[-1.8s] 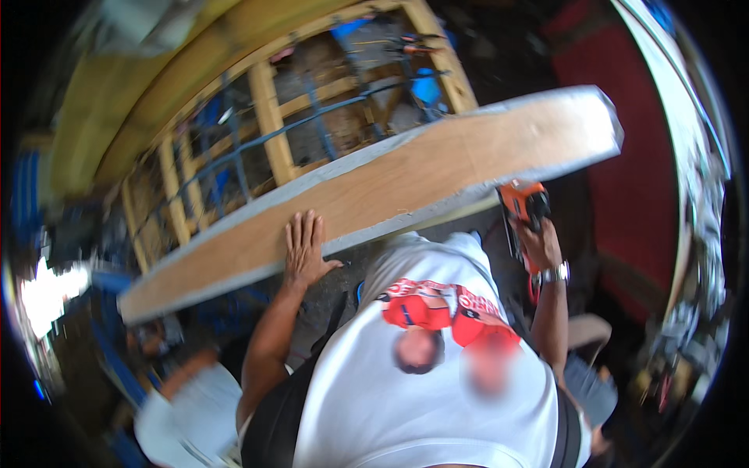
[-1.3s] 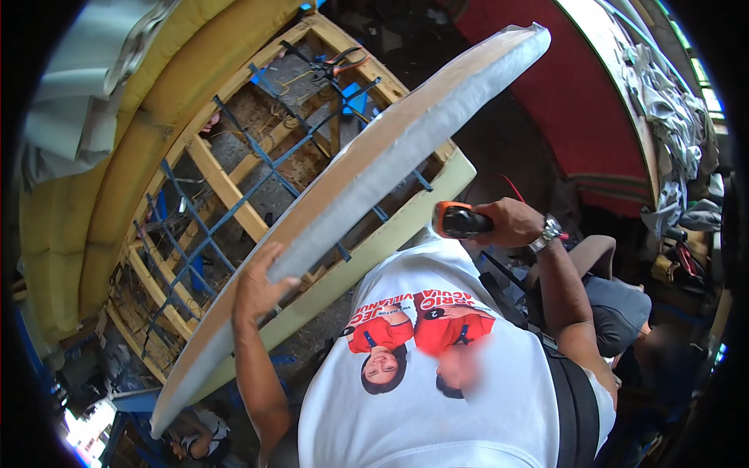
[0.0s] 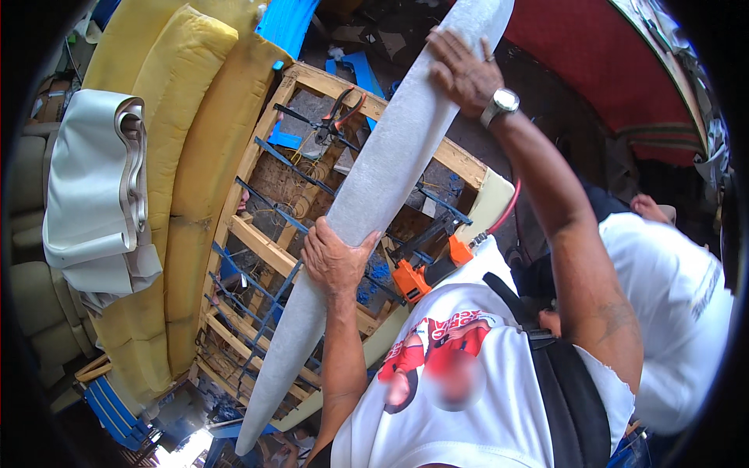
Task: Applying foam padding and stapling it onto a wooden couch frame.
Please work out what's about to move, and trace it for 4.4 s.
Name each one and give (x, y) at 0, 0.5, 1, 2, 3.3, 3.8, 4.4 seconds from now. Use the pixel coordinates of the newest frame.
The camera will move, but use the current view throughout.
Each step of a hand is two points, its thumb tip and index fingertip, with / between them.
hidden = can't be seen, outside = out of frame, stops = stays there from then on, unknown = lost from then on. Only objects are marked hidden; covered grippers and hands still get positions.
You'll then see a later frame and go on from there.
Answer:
long plywood panel covered in gray fabric: (365, 197) (366, 219) (344, 263) (343, 266) (347, 250) (371, 200) (410, 117)
left hand: (372, 235)/(322, 219) (382, 238)/(337, 224) (343, 314)/(294, 306) (340, 313)/(297, 311) (277, 354)/(272, 349) (414, 188)/(359, 166) (419, 140)/(373, 116)
right hand: (435, 66)/(431, 35) (425, 129)/(412, 94) (425, 174)/(417, 118) (385, 154)/(378, 132) (411, 180)/(389, 145) (439, 113)/(430, 75) (465, 7)/outside

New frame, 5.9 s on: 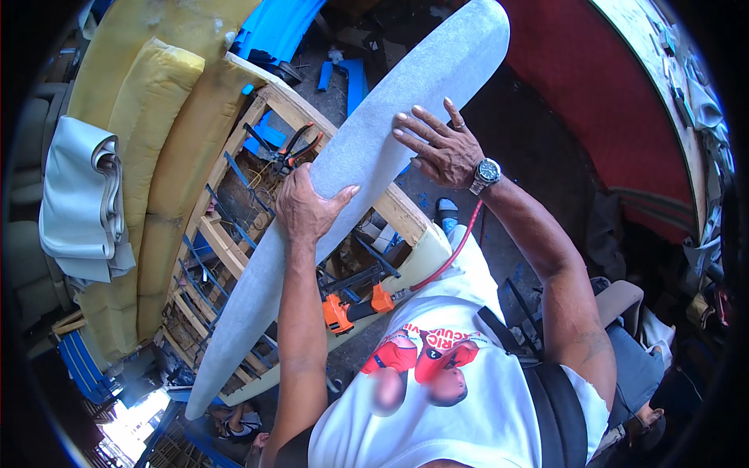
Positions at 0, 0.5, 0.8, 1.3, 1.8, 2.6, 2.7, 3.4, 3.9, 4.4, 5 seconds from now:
long plywood panel covered in gray fabric: (337, 185) (366, 162) (386, 147) (392, 141) (397, 139) (399, 131) (395, 132) (392, 141) (380, 156) (380, 156) (386, 178)
orange pneumatic staple gun with red hose: (352, 309) (352, 309) (352, 309) (352, 309) (352, 309) (352, 309) (352, 309) (352, 309) (352, 309) (347, 311) (389, 320)
left hand: (354, 191)/(310, 167) (345, 143)/(333, 153) (400, 74)/(404, 89) (404, 75)/(407, 92) (404, 79)/(413, 95) (413, 79)/(422, 96) (411, 79)/(422, 95) (414, 82)/(426, 96) (424, 91)/(427, 91) (421, 89)/(429, 76) (434, 91)/(437, 97)
right hand: (417, 157)/(397, 130) (418, 79)/(405, 61) (423, 89)/(410, 58) (419, 90)/(411, 58) (387, 210)/(365, 185) (408, 168)/(385, 138) (412, 158)/(393, 126) (394, 190)/(373, 159) (455, 85)/(457, 54) (366, 325)/(353, 312) (420, 333)/(408, 311)

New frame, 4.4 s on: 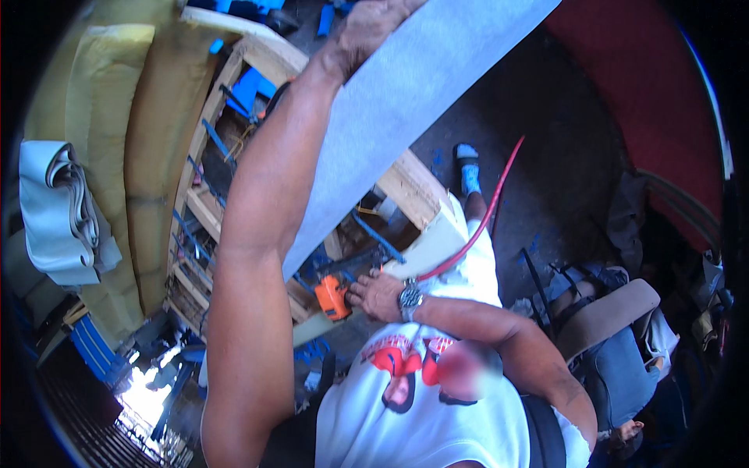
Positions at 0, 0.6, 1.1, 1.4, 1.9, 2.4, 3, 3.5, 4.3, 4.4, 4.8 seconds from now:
long plywood panel covered in gray fabric: (380, 123) (389, 150) (420, 175) (433, 166) (428, 177) (423, 174) (421, 188) (416, 183) (428, 172) (421, 184) (400, 198)
orange pneumatic staple gun with red hose: (345, 295) (388, 321) (592, 223) (596, 212) (559, 197) (552, 201) (548, 195) (568, 212) (539, 220) (551, 225) (555, 204)
left hand: (440, 31)/(452, 15) (459, 35)/(463, 45) (528, 145)/(503, 150) (523, 160)/(506, 161) (515, 153)/(499, 157) (517, 150)/(500, 153) (515, 164)/(497, 166) (512, 173)/(491, 174) (508, 163)/(487, 169) (508, 161)/(489, 165) (511, 158)/(496, 160)
right hand: (366, 310)/(352, 296) (423, 337)/(412, 309) (595, 266)/(595, 240) (585, 247)/(590, 217) (551, 228)/(552, 213) (552, 230)/(551, 209) (548, 226)/(549, 211) (565, 235)/(566, 218) (546, 247)/(550, 210) (550, 253)/(555, 222) (542, 238)/(548, 223)

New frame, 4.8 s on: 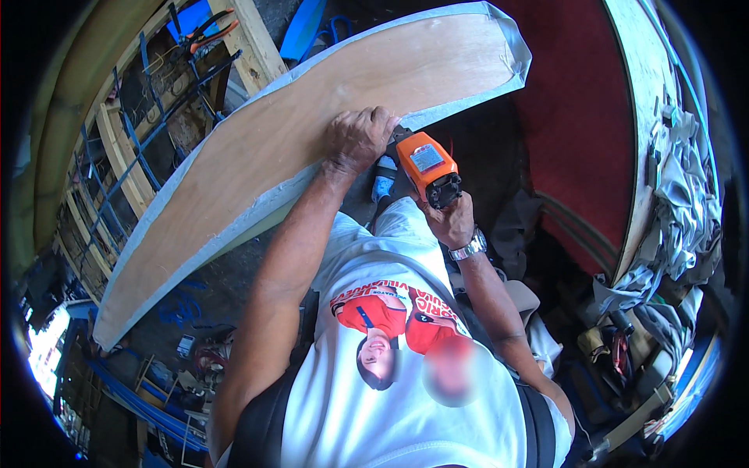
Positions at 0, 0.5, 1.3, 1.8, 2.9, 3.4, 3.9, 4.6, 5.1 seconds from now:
long plywood panel covered in gray fabric: (279, 135) (286, 130) (274, 136) (264, 141) (334, 96) (339, 99) (344, 97) (286, 124) (267, 152)
orange pneumatic staple gun with red hose: (429, 170) (419, 169) (398, 179) (421, 174) (412, 200) (412, 143) (382, 121) (417, 195) (411, 166)
left hand: (394, 120)/(380, 119) (382, 137)/(366, 136) (383, 127)/(363, 128) (388, 125)/(369, 125) (342, 130)/(327, 124) (354, 133)/(337, 124) (357, 131)/(343, 120) (368, 126)/(363, 110) (306, 77)/(309, 73)
right hand: (410, 199)/(419, 189) (409, 196)/(416, 185) (397, 206)/(402, 184) (399, 200)/(411, 196) (403, 212)/(414, 202) (396, 148)/(392, 157) (366, 113)/(370, 129) (399, 219)/(413, 199) (389, 191)/(397, 181)

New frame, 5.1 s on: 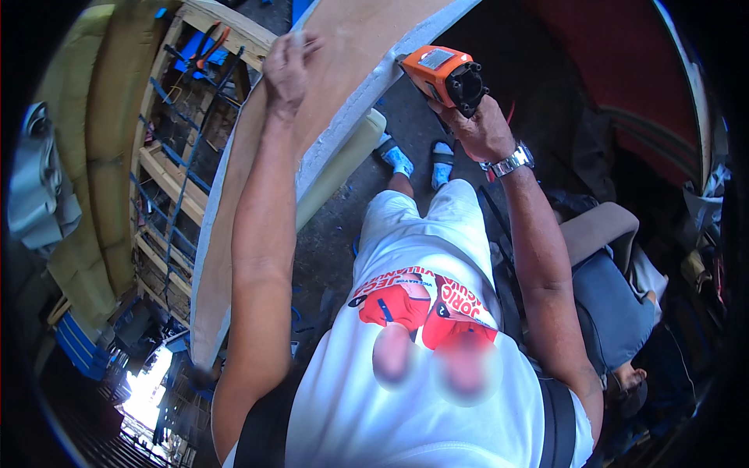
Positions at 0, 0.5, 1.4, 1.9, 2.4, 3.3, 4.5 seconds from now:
long plywood panel covered in gray fabric: (298, 117) (283, 131) (292, 111) (287, 120) (291, 112) (286, 126) (262, 187)
orange pneumatic staple gun with red hose: (445, 80) (448, 70) (466, 114) (475, 117) (432, 110) (445, 109) (452, 78)
left hand: (305, 37)/(309, 36) (378, 120)/(333, 89) (375, 58)/(337, 31) (377, 66)/(363, 58) (375, 64)/(363, 63) (384, 62)/(365, 46) (291, 212)/(313, 215)
right hand: (432, 110)/(440, 102) (438, 91)/(438, 94) (461, 142)/(464, 140) (465, 147)/(470, 142) (433, 134)/(435, 111) (444, 139)/(448, 120) (443, 89)/(452, 98)

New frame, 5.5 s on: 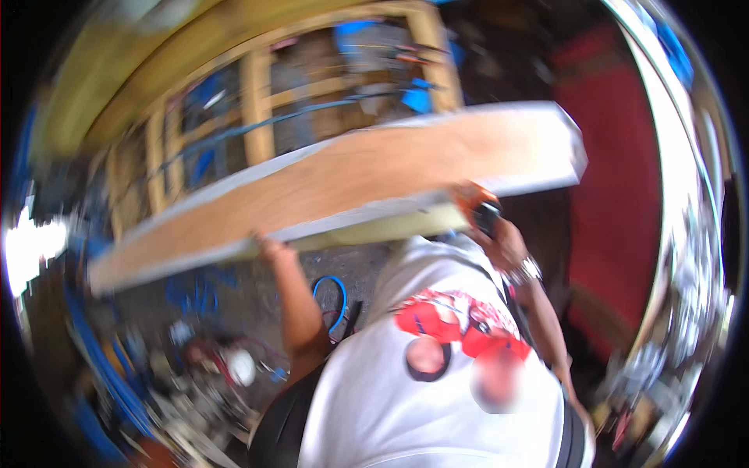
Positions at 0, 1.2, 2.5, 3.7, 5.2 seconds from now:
long plywood panel covered in gray fabric: (334, 185) (510, 152) (512, 156) (486, 160) (470, 156)
orange pneumatic staple gun with red hose: (480, 209) (555, 260) (564, 229) (567, 211) (544, 217)
left hand: (251, 226)/(263, 229) (523, 176)/(522, 160) (550, 171)/(544, 165) (544, 182)/(532, 179) (525, 188)/(514, 184)
right hand: (474, 235)/(480, 227) (550, 269)/(552, 264) (556, 234)/(558, 229) (555, 221)/(556, 220) (533, 228)/(537, 227)

